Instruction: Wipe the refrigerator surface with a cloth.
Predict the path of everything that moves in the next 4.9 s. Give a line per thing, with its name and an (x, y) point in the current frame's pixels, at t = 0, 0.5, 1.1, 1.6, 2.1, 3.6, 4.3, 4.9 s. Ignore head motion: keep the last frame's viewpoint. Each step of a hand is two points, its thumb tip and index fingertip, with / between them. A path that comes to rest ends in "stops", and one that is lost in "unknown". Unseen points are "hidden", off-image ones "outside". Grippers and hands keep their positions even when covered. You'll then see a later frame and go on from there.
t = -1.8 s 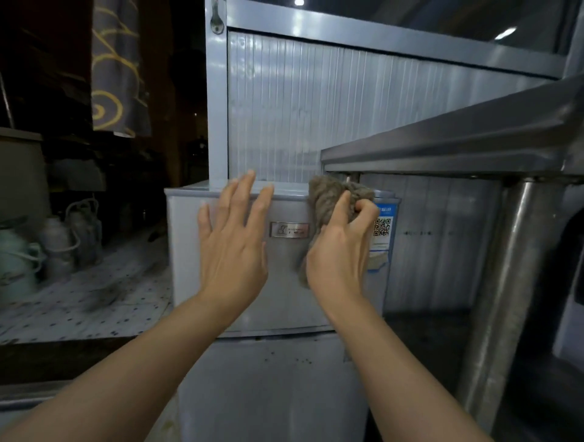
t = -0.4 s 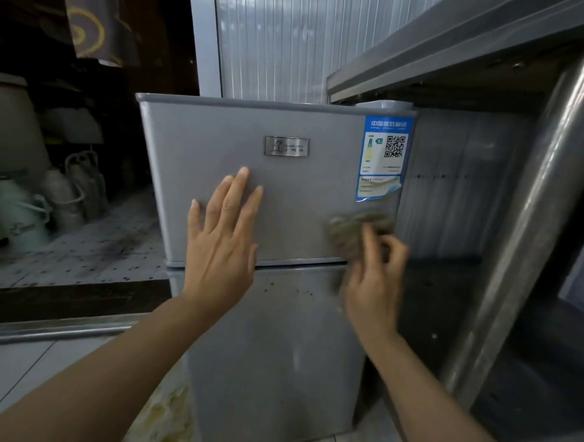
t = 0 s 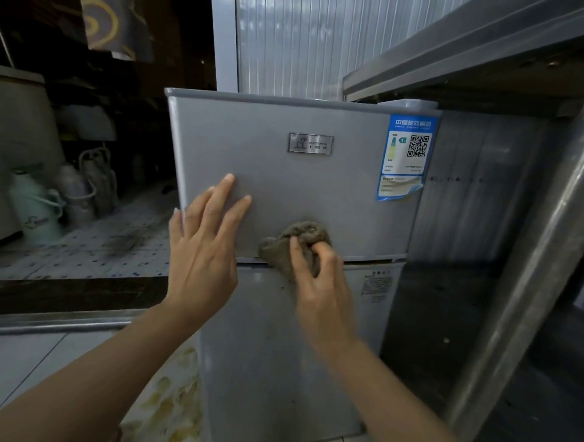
gray-brown cleaning cloth: (294, 248) (303, 256) (325, 210) (264, 240) (204, 257) (404, 278) (361, 296) (292, 282)
left hand: (223, 249)/(242, 198) (209, 255)/(203, 204) (200, 264)/(197, 208) (193, 284)/(180, 229) (179, 295)/(160, 241) (212, 280)/(183, 254) (211, 314)/(192, 293) (207, 318)/(194, 291)
right hand: (309, 268)/(295, 237) (306, 284)/(308, 246) (321, 226)/(332, 184) (283, 250)/(265, 219) (215, 270)/(193, 244) (402, 283)/(410, 272) (357, 310)/(366, 284) (301, 291)/(291, 271)

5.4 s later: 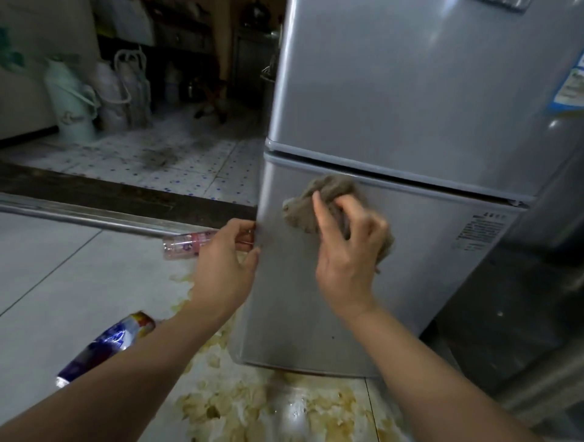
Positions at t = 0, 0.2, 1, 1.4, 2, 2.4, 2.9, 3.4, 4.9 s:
gray-brown cleaning cloth: (330, 210) (299, 256) (278, 232) (277, 282) (342, 276) (384, 308) (413, 310) (409, 330) (424, 342)
left hand: (258, 247)/(256, 226) (247, 259)/(259, 235) (226, 281)/(231, 247) (232, 304)/(244, 262) (273, 292)/(249, 257) (282, 285)/(248, 260) (282, 283)/(248, 260) (278, 300)/(244, 276) (272, 305)/(245, 277)
right hand: (333, 220)/(318, 192) (294, 258)/(274, 241) (270, 246)/(251, 224) (278, 292)/(254, 276) (357, 283)/(331, 263) (399, 323)/(365, 302) (424, 322)/(405, 300) (423, 344)/(415, 322) (430, 361)/(432, 339)

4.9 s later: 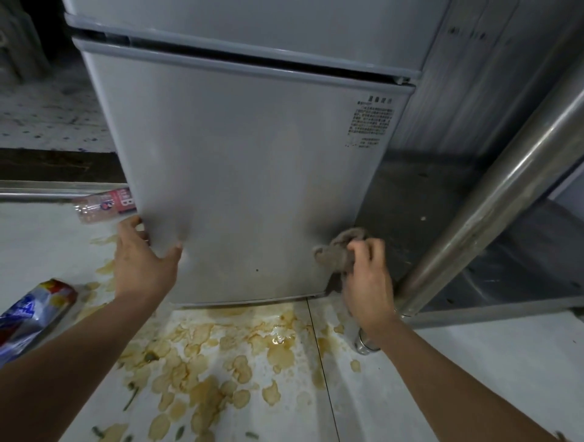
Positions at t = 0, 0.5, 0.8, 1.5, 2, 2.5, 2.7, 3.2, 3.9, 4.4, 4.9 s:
gray-brown cleaning cloth: (342, 252) (311, 266) (275, 223) (232, 262) (188, 254) (173, 257) (189, 282) (202, 254) (257, 288) (292, 286) (310, 276)
left hand: (181, 243)/(144, 218) (183, 247)/(151, 227) (182, 246)/(150, 226) (152, 275)/(158, 241) (143, 284)/(157, 251) (135, 295)/(145, 265) (130, 303)/(141, 267) (144, 303)/(159, 266) (184, 276)/(162, 266) (188, 272)/(162, 267) (188, 273)/(162, 267)
right hand: (348, 269)/(348, 248) (318, 290)/(306, 269) (292, 232)/(277, 215) (236, 271)/(209, 263) (192, 256)/(167, 246) (153, 269)/(152, 253) (179, 305)/(164, 287) (199, 265)/(174, 254) (266, 306)/(239, 297) (290, 302)/(273, 297) (312, 283)/(304, 277)

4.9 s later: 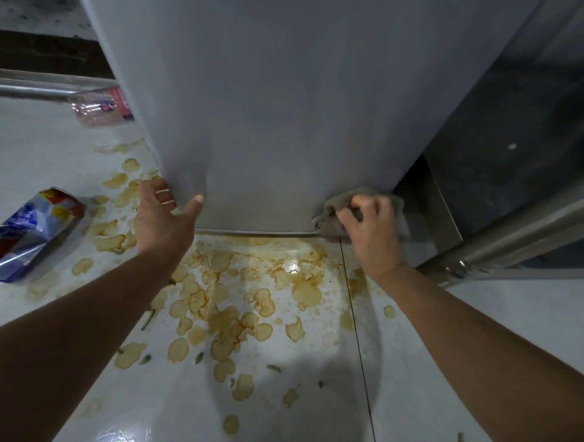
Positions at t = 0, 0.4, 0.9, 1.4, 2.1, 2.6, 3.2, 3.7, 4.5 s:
gray-brown cleaning cloth: (351, 210) (362, 214) (331, 234) (206, 230) (231, 234) (299, 236) (371, 243) (377, 242) (359, 236)
left hand: (203, 193)/(171, 184) (203, 191)/(172, 183) (186, 210)/(175, 186) (133, 238)/(159, 202) (145, 239)/(164, 204) (179, 239)/(177, 197) (205, 234)/(183, 203) (254, 240)/(236, 206) (339, 201)/(354, 192)
right hand: (353, 219)/(344, 210) (377, 223)/(370, 210) (345, 251)/(336, 231) (209, 248)/(196, 233) (217, 257)/(205, 238) (279, 251)/(273, 241) (350, 257)/(345, 239) (365, 253)/(360, 236) (364, 240)/(377, 211)

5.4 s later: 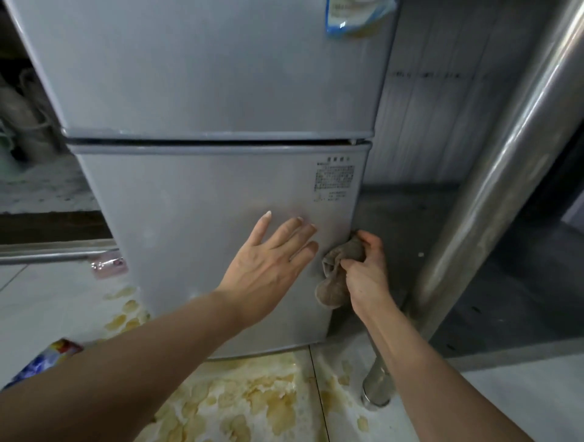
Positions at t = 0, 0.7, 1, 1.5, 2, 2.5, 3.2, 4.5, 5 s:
gray-brown cleaning cloth: (339, 271) (361, 170) (371, 122) (397, 25) outside outside hidden outside outside
left hand: (277, 269)/(304, 244) (272, 184)/(305, 142) (301, 125)/(347, 52) (323, 57)/(378, 3) (252, 29)/outside outside unknown
right hand: (342, 261)/(352, 228) (371, 145)/(386, 120) (383, 91)/(399, 62) outside outside outside unknown

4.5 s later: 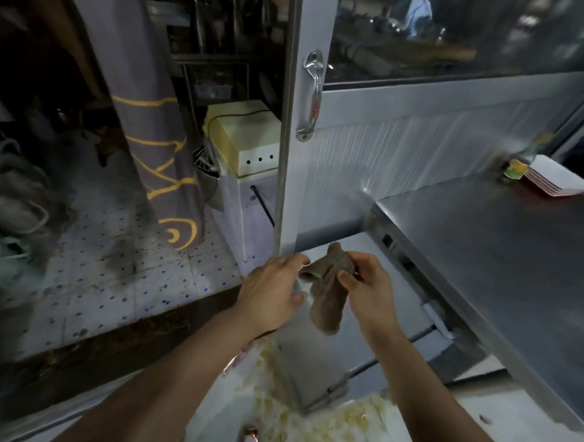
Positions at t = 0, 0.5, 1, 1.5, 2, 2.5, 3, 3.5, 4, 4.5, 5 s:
gray-brown cleaning cloth: (328, 284) (266, 282) (271, 294) (260, 284) (294, 270) (297, 273) (330, 337) (343, 364) (335, 368) (331, 357) (315, 324)
left hand: (306, 288)/(310, 258) (256, 248)/(261, 248) (281, 271)/(287, 280) (283, 263)/(283, 265) (269, 258)/(282, 248) (276, 264)/(288, 253) (278, 283)/(299, 277) (295, 287)/(301, 277) (292, 289)/(300, 274) (293, 291)/(298, 280) (287, 293)/(293, 282)
right hand: (340, 274)/(339, 259) (274, 284)/(281, 267) (269, 298)/(307, 286) (267, 286)/(282, 289) (298, 273)/(316, 264) (290, 280)/(302, 267) (319, 335)/(340, 323) (338, 366)/(355, 356) (331, 375)/(340, 365) (324, 347)/(338, 344) (308, 316)/(315, 306)

